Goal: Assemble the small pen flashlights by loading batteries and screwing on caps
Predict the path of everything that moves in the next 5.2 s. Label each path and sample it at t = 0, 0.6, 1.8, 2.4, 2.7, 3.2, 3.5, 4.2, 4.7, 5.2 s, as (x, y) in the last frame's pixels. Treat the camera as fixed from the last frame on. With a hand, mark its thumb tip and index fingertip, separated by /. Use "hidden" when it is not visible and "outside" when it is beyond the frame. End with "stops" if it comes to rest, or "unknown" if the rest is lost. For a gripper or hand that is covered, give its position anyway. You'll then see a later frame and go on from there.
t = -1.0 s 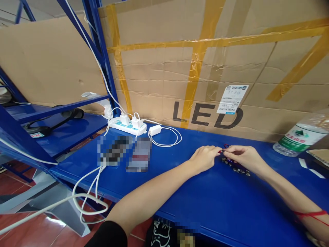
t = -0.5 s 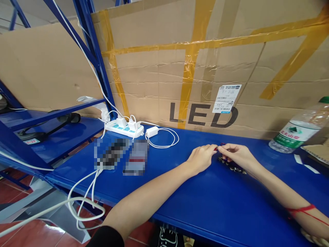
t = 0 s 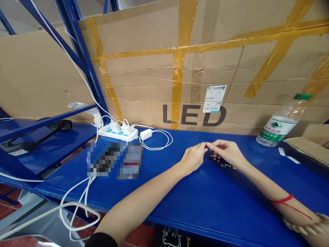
dark red pen flashlight: (206, 146) (206, 147) (209, 150) (208, 149) (208, 149) (209, 149) (212, 148) (212, 149) (211, 151) (209, 147)
left hand: (206, 150)/(209, 148) (206, 149)/(208, 149) (208, 152)/(209, 153) (208, 150)/(209, 149) (208, 150)/(208, 149) (210, 151)/(210, 151) (213, 151)/(216, 149) (213, 150)/(213, 155) (211, 152)/(213, 155) (209, 149)/(212, 147)
right hand: (207, 145)/(210, 150) (207, 147)/(212, 152) (211, 154)/(213, 154) (209, 150)/(213, 153) (209, 151)/(213, 153) (212, 148)/(214, 152) (214, 149)/(218, 149) (217, 151)/(215, 150) (214, 153)/(217, 155) (213, 149)/(216, 152)

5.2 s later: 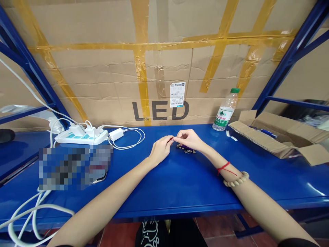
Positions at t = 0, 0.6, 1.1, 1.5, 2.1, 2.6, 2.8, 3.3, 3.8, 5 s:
purple pen flashlight: hidden (187, 146) (187, 146) (187, 146) (181, 143) (169, 138) (171, 140) (176, 143) (173, 140) (173, 141)
left hand: (172, 140)/(176, 138) (170, 143)/(172, 143) (167, 143)/(173, 142) (170, 143)/(174, 142) (177, 143)/(175, 141) (173, 138)/(172, 142) (176, 140)/(174, 144) (179, 144)/(176, 146) (176, 142)/(176, 143) (177, 141)/(175, 143)
right hand: (173, 140)/(178, 142) (187, 136)/(190, 137) (190, 138)/(192, 138) (196, 145)/(197, 142) (184, 145)/(185, 143) (178, 146)/(178, 143) (181, 148)/(182, 147) (181, 145)/(181, 144) (176, 139)/(175, 140) (183, 148)/(184, 148)

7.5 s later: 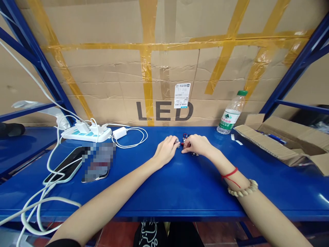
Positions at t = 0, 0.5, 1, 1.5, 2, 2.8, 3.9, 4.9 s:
right hand: (183, 152)/(185, 150) (180, 146)/(183, 146) (175, 141)/(178, 143) (191, 155)/(189, 151) (188, 152)/(185, 151) (185, 144)/(181, 145) (179, 140)/(178, 139) (179, 145)/(183, 146)

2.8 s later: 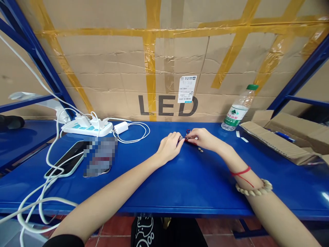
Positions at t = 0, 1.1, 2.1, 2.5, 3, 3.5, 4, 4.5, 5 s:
left hand: (184, 139)/(181, 142) (181, 136)/(184, 134) (183, 140)/(184, 142) (181, 138)/(183, 138) (182, 137)/(185, 134) (182, 137)/(185, 137) (182, 137)/(182, 138) stops
right hand: (189, 140)/(185, 140) (184, 136)/(183, 135) (184, 140)/(188, 141) (183, 137)/(186, 140) (184, 136)/(185, 137) (204, 127)/(200, 126) (200, 134)/(198, 134) (199, 133)/(196, 132) (199, 136)/(198, 135)

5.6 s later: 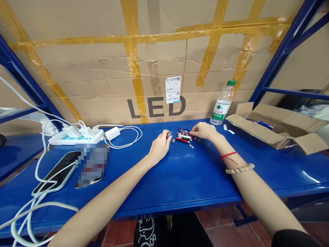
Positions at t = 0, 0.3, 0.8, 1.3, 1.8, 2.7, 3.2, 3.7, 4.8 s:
purple pen flashlight: (169, 134) (168, 135) (164, 135) (162, 134) (164, 134) (167, 130) (164, 134) hidden (146, 138)
red pen flashlight: (182, 141) (182, 141) (182, 141) hidden hidden hidden (160, 141) (162, 141) hidden
left hand: (171, 136)/(170, 135) (170, 137)/(171, 135) (173, 137)/(168, 134) (165, 134)/(166, 135) (166, 135)/(167, 136) (167, 133)/(169, 132) (159, 134)/(161, 133) (155, 136)/(159, 132) (159, 143)/(164, 147)
right hand: (190, 133)/(191, 134) (189, 135)/(190, 134) (173, 134)/(171, 133) (171, 138)/(168, 134) (170, 138)/(168, 138) (172, 129)/(167, 126) (172, 135)/(167, 132) (174, 136)/(169, 136) (172, 139)/(169, 142)

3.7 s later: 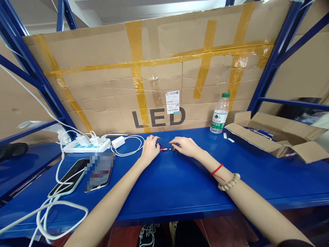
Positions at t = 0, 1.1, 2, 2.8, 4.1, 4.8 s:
red pen flashlight: (163, 150) hidden hidden hidden (170, 147) (174, 148)
left hand: (157, 144)/(161, 141) (160, 151)/(164, 154) (160, 152)/(164, 154) (159, 150)/(165, 153) (172, 149)/(170, 151) (174, 149)/(171, 154)

